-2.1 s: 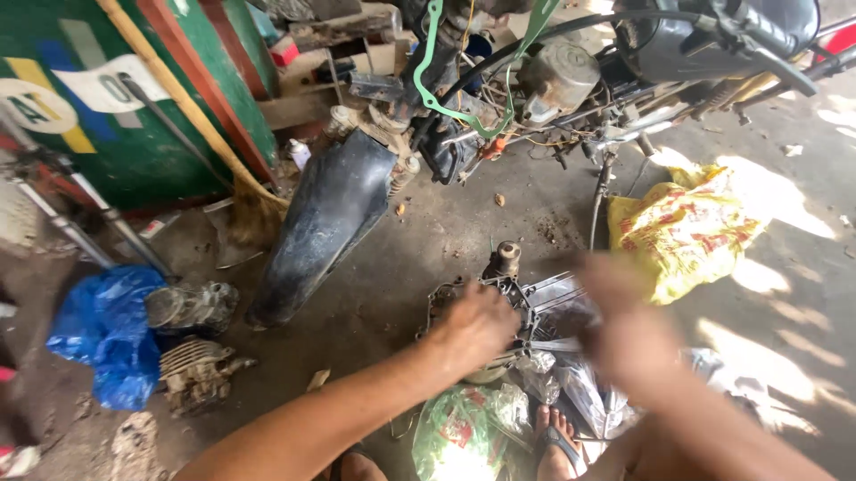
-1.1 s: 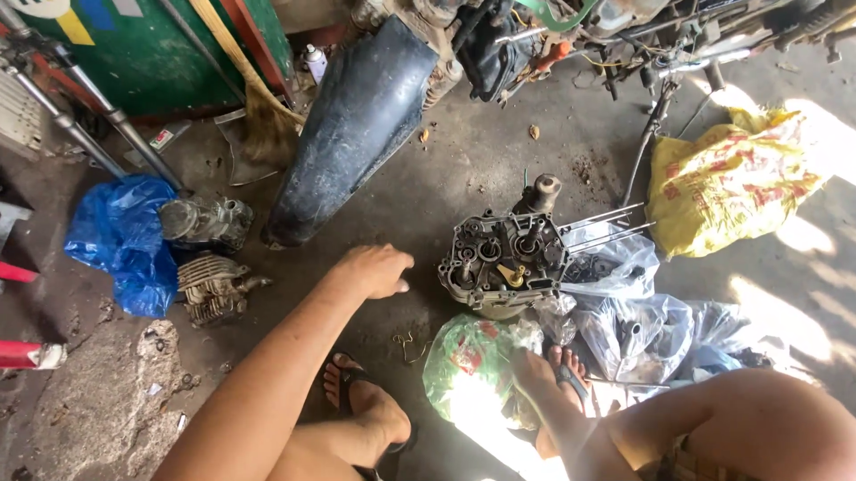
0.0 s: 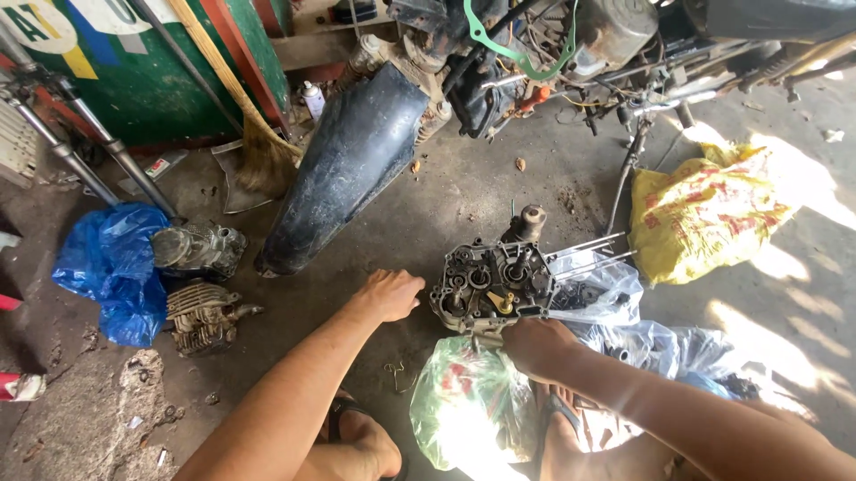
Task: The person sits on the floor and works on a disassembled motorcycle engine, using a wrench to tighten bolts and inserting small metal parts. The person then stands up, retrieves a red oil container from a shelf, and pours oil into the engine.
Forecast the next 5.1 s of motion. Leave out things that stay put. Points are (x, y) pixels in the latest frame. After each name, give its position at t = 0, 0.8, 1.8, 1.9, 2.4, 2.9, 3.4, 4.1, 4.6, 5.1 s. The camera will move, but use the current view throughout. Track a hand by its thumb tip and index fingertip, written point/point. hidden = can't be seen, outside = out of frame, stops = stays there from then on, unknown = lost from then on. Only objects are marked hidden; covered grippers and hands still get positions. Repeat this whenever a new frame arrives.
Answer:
metal socket wrench: hidden (453, 210) (456, 224) (456, 224) (464, 229) (461, 225) (451, 221) (462, 229) stops
left hand: (415, 304)/(411, 293) (466, 258)/(463, 246) (465, 250)/(461, 248) (464, 251)/(460, 250) (464, 252)/(465, 249) (462, 251)/(456, 249) (464, 255)/(467, 245) (464, 253)/(462, 250) stops
right hand: (504, 350)/(515, 340) (451, 218)/(459, 215) (458, 205)/(461, 209) (456, 206)/(454, 206) (459, 238)/(458, 212) (447, 204)/(458, 218) (437, 187)/(443, 216) (455, 226)/(474, 218) (476, 229)/(480, 232) (462, 225)/(478, 229)

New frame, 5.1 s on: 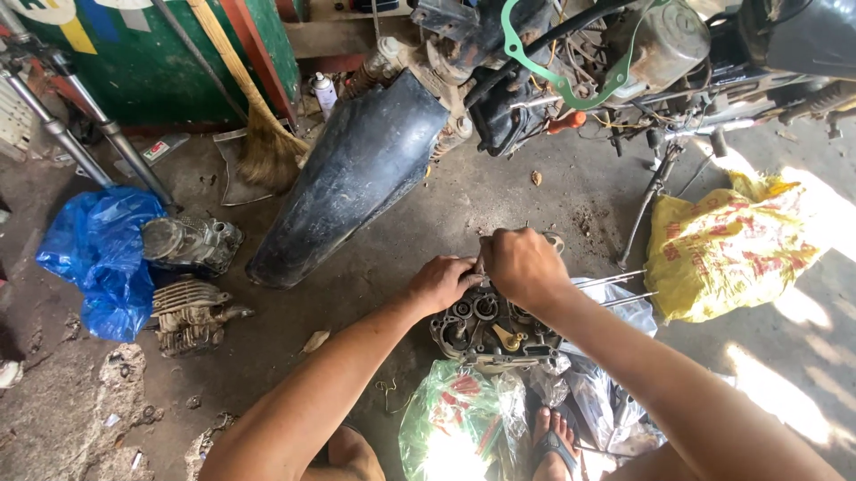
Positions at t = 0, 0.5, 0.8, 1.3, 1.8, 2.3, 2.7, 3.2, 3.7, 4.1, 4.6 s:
metal socket wrench: (481, 257) (475, 260) (475, 247) (483, 259) (493, 255) (478, 253) (475, 248) (475, 246) (466, 265) (468, 268) (464, 237)
left hand: (479, 278)/(475, 271) (471, 278)/(470, 274) (480, 283)/(477, 271) (478, 280)/(477, 272) (481, 276)/(480, 265) (482, 280)/(475, 274) (483, 280)/(477, 266) (479, 278)/(473, 274) (476, 282)/(469, 275) (481, 280)/(478, 271) (461, 248)/(459, 218)
right hand: (481, 249)/(497, 253) (497, 255)/(465, 241) (474, 249)/(491, 249) (488, 268)/(478, 250) (483, 250)/(502, 254) (477, 257)/(467, 255) (474, 229)/(475, 232) (458, 239)/(461, 242) (454, 272)/(446, 274) (461, 257)/(457, 257) (476, 231)/(469, 223)

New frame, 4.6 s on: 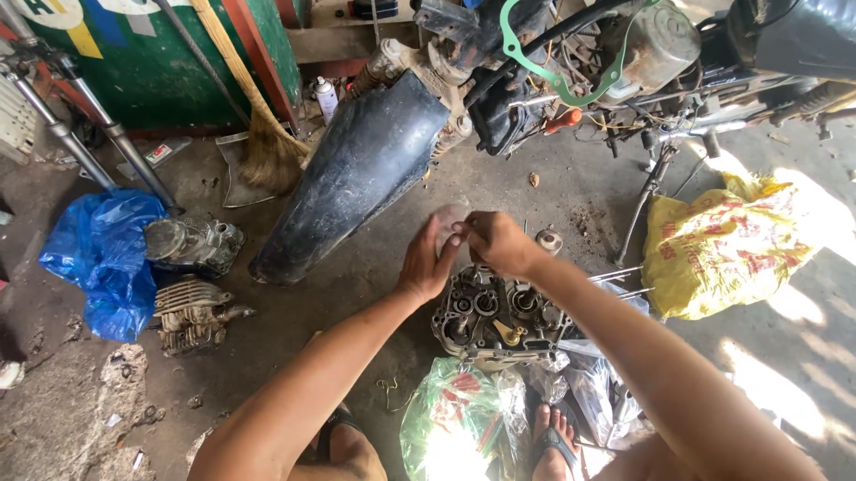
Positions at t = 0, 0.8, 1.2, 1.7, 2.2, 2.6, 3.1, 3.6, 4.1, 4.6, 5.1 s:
metal socket wrench: (461, 234) (474, 242) (476, 250) (480, 252) (489, 250) (488, 251) (493, 249) (490, 252) (496, 261) (490, 257) (499, 267)
left hand: (459, 244)/(456, 216) (473, 242)/(483, 219) (482, 242)/(480, 226) (490, 246)/(494, 231) (494, 238)/(495, 244) (491, 240)/(490, 244) (489, 242)/(508, 241) (492, 270)/(511, 255) (490, 268)/(516, 256) (486, 264)/(508, 256) (493, 281)/(510, 265)
right hand: (473, 228)/(467, 220) (475, 259)/(479, 249) (496, 293)/(504, 288) (501, 301)/(505, 293) (499, 301)/(502, 290) (499, 303)/(485, 287) (502, 303)/(497, 297) (503, 305)/(487, 304) (493, 306)/(487, 306) (479, 314)/(487, 300) (485, 312)/(489, 307)

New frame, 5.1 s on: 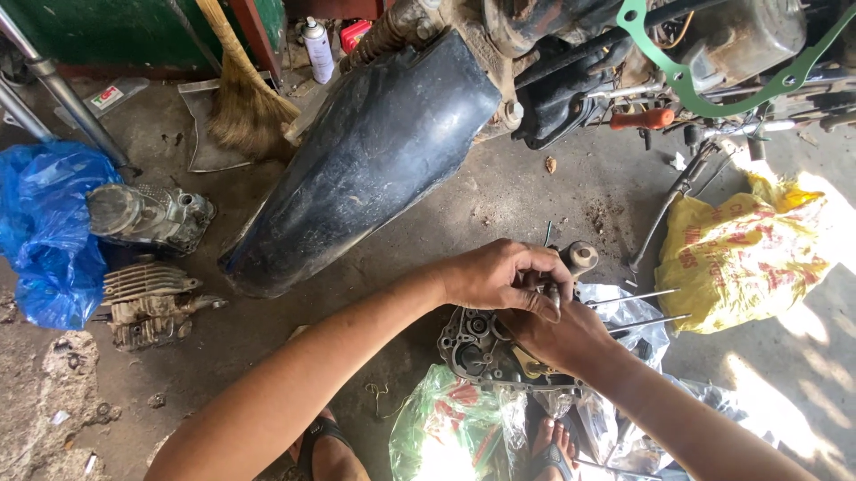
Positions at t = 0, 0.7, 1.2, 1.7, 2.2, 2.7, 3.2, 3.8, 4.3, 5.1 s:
metal socket wrench: (543, 290) (539, 286) (547, 276) (550, 263) (558, 264) (558, 266) (552, 268) (552, 270) (552, 267) (555, 262)
left hand: (549, 321)/(566, 298) (553, 294)/(570, 283) (571, 270)/(571, 258) (570, 270)/(565, 263) (583, 274)/(590, 267) (580, 275)/(589, 275) (592, 272)/(597, 275) (593, 274)/(600, 275) (593, 273)/(600, 274) (582, 273)/(600, 262)
right hand: (514, 334)/(518, 326) (512, 326)/(520, 321) (522, 327)/(520, 323) (511, 327)/(514, 314) (507, 339)/(513, 316) (529, 326)/(520, 327) stops

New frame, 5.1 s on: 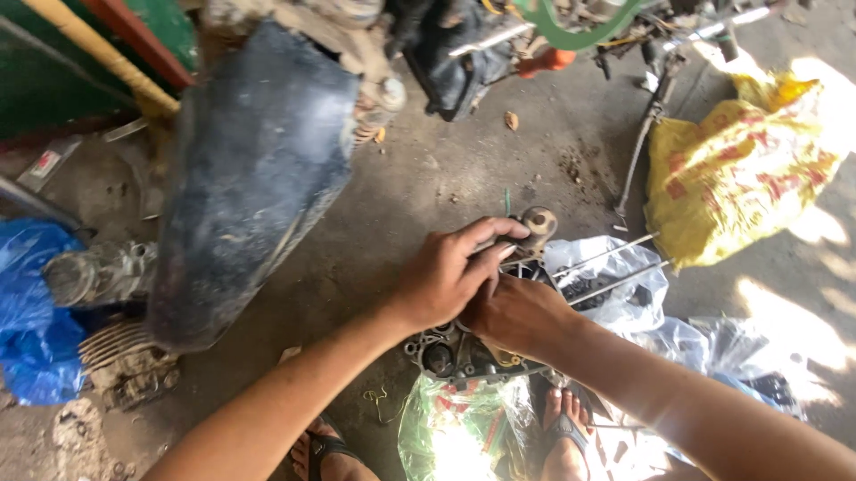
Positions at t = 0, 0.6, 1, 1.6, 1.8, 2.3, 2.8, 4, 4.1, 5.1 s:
metal socket wrench: (492, 246) (473, 249) (471, 276) (469, 270) (467, 274) (460, 269) (461, 272) (455, 272) (454, 273) (464, 267)
left hand: (507, 257)/(527, 241) (475, 240)/(479, 250) (478, 273)/(475, 268) (470, 256)/(458, 259) (475, 276)/(472, 258) (453, 313)/(475, 247) (445, 312)/(453, 258) (461, 267)/(432, 268) (459, 263)/(430, 264) (459, 271)/(483, 250)
right hand: (490, 314)/(477, 311) (499, 317)/(495, 321) (484, 327)/(491, 324) (493, 319)/(502, 320) (474, 331)/(485, 320) (489, 315)/(474, 314) (494, 320)/(464, 316) (491, 306)/(477, 307) (491, 304)/(477, 310) (491, 314)/(481, 311)

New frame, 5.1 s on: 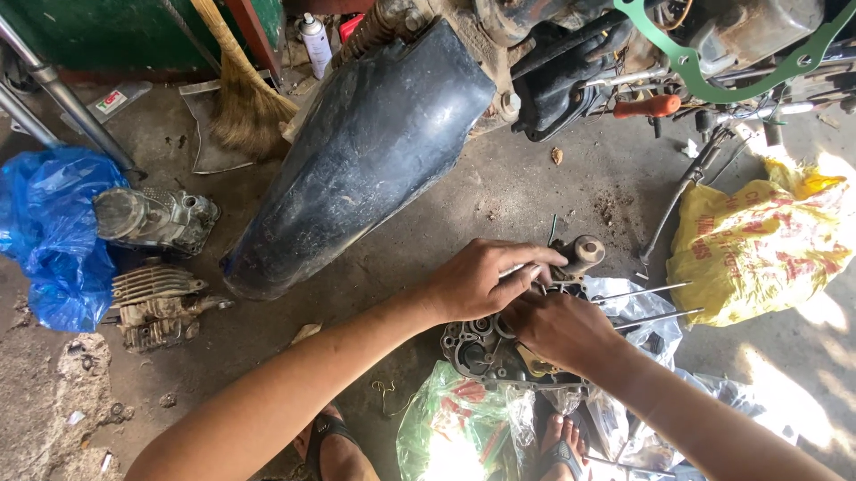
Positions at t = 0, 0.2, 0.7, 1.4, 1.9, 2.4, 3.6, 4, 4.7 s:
metal socket wrench: (522, 271) (518, 277) (532, 275) (538, 269) (536, 279) (518, 280) (547, 270) (556, 258) (567, 280)
left hand: (535, 271)/(559, 256) (532, 276)/(562, 269) (540, 285)/(545, 298) (563, 275)/(559, 272) (540, 256)/(542, 263) (547, 302)/(551, 291) (576, 277)/(583, 261) (572, 255)/(575, 238) (599, 309)/(573, 312)
right hand: (530, 322)/(518, 318) (520, 333)/(527, 322) (535, 325)/(530, 329) (537, 331)/(531, 328) (528, 329)/(522, 329) (525, 338)/(517, 333) (533, 336)/(518, 336) (518, 331)/(531, 328) (532, 341)/(522, 325)

